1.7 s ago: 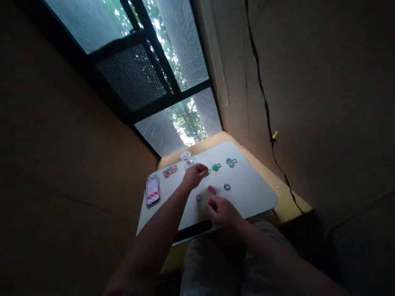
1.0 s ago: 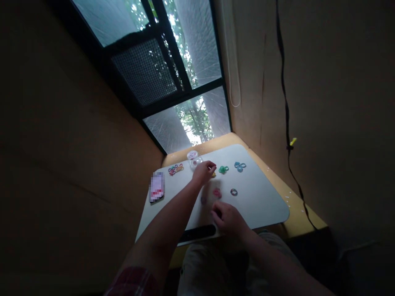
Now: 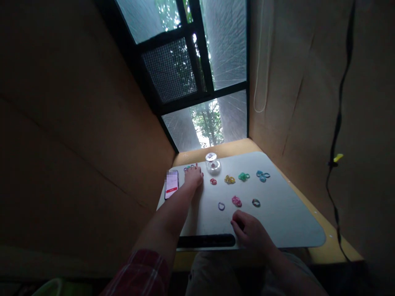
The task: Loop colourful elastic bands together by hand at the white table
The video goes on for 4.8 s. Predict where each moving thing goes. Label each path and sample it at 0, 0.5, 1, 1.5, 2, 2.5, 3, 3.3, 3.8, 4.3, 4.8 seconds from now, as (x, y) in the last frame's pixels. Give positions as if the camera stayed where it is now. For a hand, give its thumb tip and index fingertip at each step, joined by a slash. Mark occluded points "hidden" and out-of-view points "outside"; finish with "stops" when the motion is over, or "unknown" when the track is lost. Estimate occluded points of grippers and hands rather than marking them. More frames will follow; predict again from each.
red-orange elastic bands: hidden hidden hidden (196, 177) (230, 215) (233, 216) (233, 222) stops
left hand: (203, 173)/(201, 170) (193, 172)/(196, 170) unknown
right hand: (234, 222)/(236, 227) (233, 222)/(236, 228) (233, 222)/(236, 228) (233, 222)/(236, 227) (234, 222)/(234, 222) (235, 220)/(230, 220) (235, 221)/(236, 224) stops

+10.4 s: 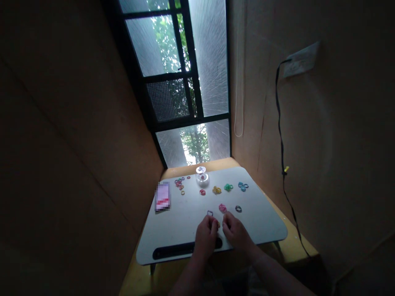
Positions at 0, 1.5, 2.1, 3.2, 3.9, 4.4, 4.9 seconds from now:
left hand: (216, 220)/(216, 226) (217, 226)/(219, 227) (219, 228)/(220, 226) (219, 223)/(219, 225) (218, 224)/(220, 226) (218, 223)/(219, 226) (215, 222)/(216, 224)
right hand: (223, 223)/(222, 222) (222, 225)/(223, 226) (222, 224)/(224, 227) (222, 224)/(221, 228) (221, 222)/(224, 229) (220, 222)/(225, 231) (219, 223)/(226, 233)

